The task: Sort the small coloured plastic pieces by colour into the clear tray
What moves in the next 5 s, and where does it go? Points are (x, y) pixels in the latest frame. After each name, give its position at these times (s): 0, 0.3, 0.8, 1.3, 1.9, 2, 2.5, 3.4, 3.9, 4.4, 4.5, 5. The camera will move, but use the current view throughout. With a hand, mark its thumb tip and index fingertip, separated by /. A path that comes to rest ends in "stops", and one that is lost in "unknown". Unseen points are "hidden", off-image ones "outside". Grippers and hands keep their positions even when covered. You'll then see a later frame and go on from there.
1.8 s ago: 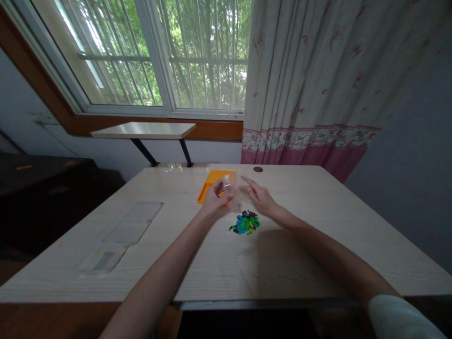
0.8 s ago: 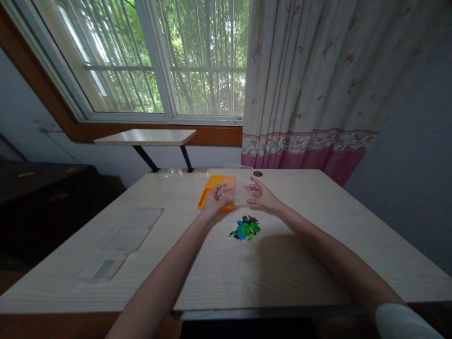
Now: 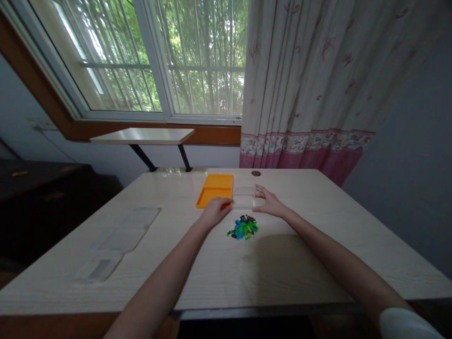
clear hinged plastic box: (141, 217) (141, 217) (141, 217) (141, 217) (174, 208) (172, 207) (190, 202) (247, 202) (246, 203) (247, 209) (247, 209) (248, 198)
clear hinged plastic box: (123, 238) (123, 238) (123, 238) (123, 238) (160, 222) (156, 221) (164, 219) stops
left hand: (231, 208)/(233, 202) (230, 206)/(231, 201) (213, 204)/(214, 191) (140, 234)/(137, 217) (172, 227)/(156, 209) (166, 226)/(148, 211) (172, 221)/(156, 209) (254, 206)/(242, 191) (251, 212)/(244, 189) (237, 208)/(242, 191) (235, 208)/(242, 192) (239, 207)/(235, 191)
right hand: (253, 211)/(255, 185) (251, 210)/(254, 184) (252, 210)/(256, 184) (257, 196)/(261, 180) (184, 213)/(177, 203) (176, 218)/(175, 205) (184, 214)/(185, 195) (256, 216)/(253, 197) (253, 217)/(245, 201) (271, 194)/(261, 191) (271, 190)/(262, 193) (263, 215)/(266, 182)

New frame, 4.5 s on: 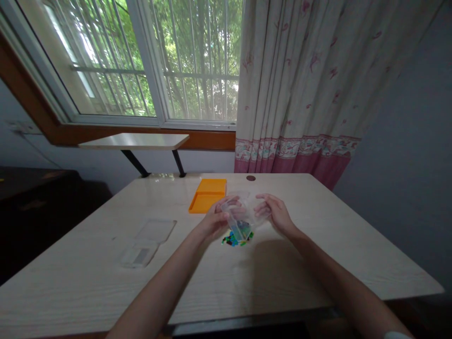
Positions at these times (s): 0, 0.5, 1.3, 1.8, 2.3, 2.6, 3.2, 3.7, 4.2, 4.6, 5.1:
clear hinged plastic box: (242, 215) (243, 204) (258, 195) (263, 202) (261, 202) stops
clear hinged plastic box: (156, 231) (156, 231) (156, 231) (156, 231) (156, 231) (156, 231) (156, 231) (156, 231) (165, 221) (171, 214) (250, 205)
left hand: (230, 215)/(237, 198) (234, 213)/(230, 197) (234, 216)/(232, 198) (225, 211)/(228, 210) (226, 211)/(228, 210) (224, 211)/(226, 211) (224, 211)/(226, 211) (225, 211)/(226, 203) unknown
right hand: (265, 195)/(256, 198) (257, 221)/(261, 188) (265, 207)/(272, 182) (274, 211)/(276, 193) (271, 212)/(272, 195) (269, 211)/(270, 194) (268, 211)/(272, 191) (268, 212)/(272, 190) (273, 199)/(279, 184) (271, 199)/(271, 187) (248, 219)/(259, 195)

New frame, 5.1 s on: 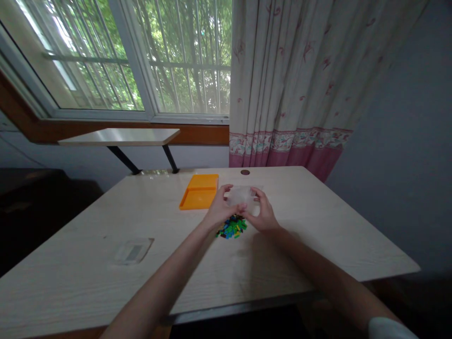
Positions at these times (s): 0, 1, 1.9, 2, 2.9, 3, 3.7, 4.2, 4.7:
clear hinged plastic box: (242, 199) (234, 207) (237, 205) (238, 201) (280, 191) (279, 193) (273, 195) stops
left hand: (243, 204)/(232, 188) (240, 213)/(232, 192) (229, 211)/(227, 193) (229, 208)/(225, 191) (218, 205)/(220, 200) (218, 205)/(220, 201) (218, 207)/(220, 205) stops
right hand: (241, 213)/(251, 189) (245, 214)/(237, 204) (259, 188)/(251, 187) (257, 200)/(250, 185) (292, 198)/(290, 187) (291, 201)/(288, 189) (286, 204)/(286, 192) (284, 202)/(287, 200) (284, 203)/(288, 202)

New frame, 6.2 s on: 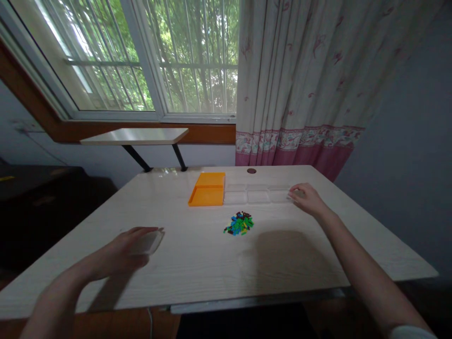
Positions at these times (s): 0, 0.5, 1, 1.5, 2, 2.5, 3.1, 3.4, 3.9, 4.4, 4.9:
small clear box with label: (147, 243) (228, 224) (253, 207) (250, 209) (257, 208) (251, 204) (311, 193) (308, 194) (299, 194) stops
left hand: (145, 254)/(158, 231) (226, 234)/(232, 209) (250, 216)/(246, 197) (254, 219)/(248, 202) (250, 220)/(248, 202) (247, 213)/(241, 196) (222, 203)/(224, 200) stops
right hand: (290, 194)/(290, 193) (259, 221)/(255, 204) (256, 219)/(254, 201) (257, 215)/(251, 204) (271, 197)/(264, 197) (261, 214)/(265, 190) (321, 196)/(326, 188) (318, 200)/(319, 195) (304, 201)/(301, 197) (299, 199)/(294, 198) (300, 200)/(293, 201)

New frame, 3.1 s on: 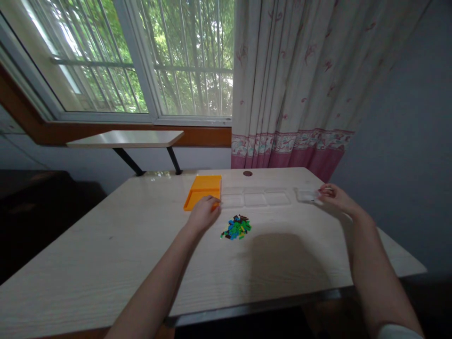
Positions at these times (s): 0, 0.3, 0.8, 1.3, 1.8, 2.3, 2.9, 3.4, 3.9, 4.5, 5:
clear hinged plastic box: (255, 197) (255, 197) (255, 197) (255, 197) (255, 197) (254, 196) (246, 198) stops
clear hinged plastic box: (278, 197) (278, 197) (278, 197) (278, 197) (278, 197) (274, 196) (267, 197) stops
small clear box with label: (307, 195) (304, 196) (295, 196) (295, 195) (294, 196) (291, 196) (285, 197) stops
orange hinged plastic box: (204, 191) (204, 191) (204, 191) (204, 191) (204, 191) (202, 191) (194, 194) stops
left hand: (220, 206)/(221, 203) (219, 207)/(221, 204) (220, 207)/(222, 204) (220, 208)/(222, 205) (220, 207)/(222, 205) (219, 207)/(220, 207) (208, 210)/(209, 212) (209, 210)/(210, 208) (233, 217)/(233, 217) (225, 236)/(223, 231) (226, 227)/(230, 229)
right hand: (316, 197)/(320, 190) (313, 201)/(314, 197) (300, 203)/(297, 199) (296, 200)/(290, 200) (296, 202)/(289, 203) (290, 203)/(287, 204) (282, 204)/(279, 205) (285, 202)/(282, 199) (252, 229)/(248, 223) stops

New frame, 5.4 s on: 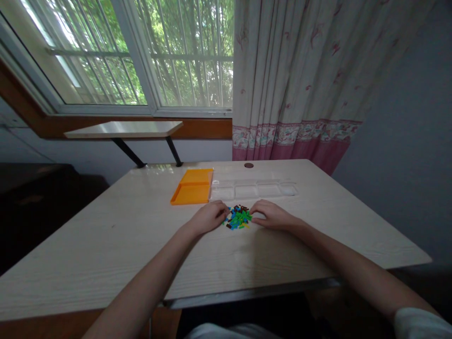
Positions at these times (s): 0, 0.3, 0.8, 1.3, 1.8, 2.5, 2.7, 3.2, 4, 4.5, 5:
small white plastic piece: hidden hidden (228, 214) (233, 193) (240, 202) (241, 201) (242, 200) (232, 191) (232, 190) (231, 191) hidden
left hand: (225, 215)/(229, 216) (225, 214)/(229, 214) (226, 215)/(230, 218) (231, 194)/(233, 194) (240, 203)/(241, 203) (240, 203)/(244, 203) (240, 202)/(242, 202) (230, 194)/(232, 194) (229, 193)/(230, 193) (229, 194)/(230, 193) (203, 190)/(202, 191)
right hand: (253, 221)/(250, 217) (254, 221)/(250, 217) (253, 220)/(250, 216) (248, 204)/(245, 202) (243, 202)/(243, 204) (242, 203)/(241, 205) (243, 202)/(242, 204) (247, 214)/(248, 213) (250, 223)/(249, 219) (249, 224)/(249, 219) (250, 210)/(247, 210)

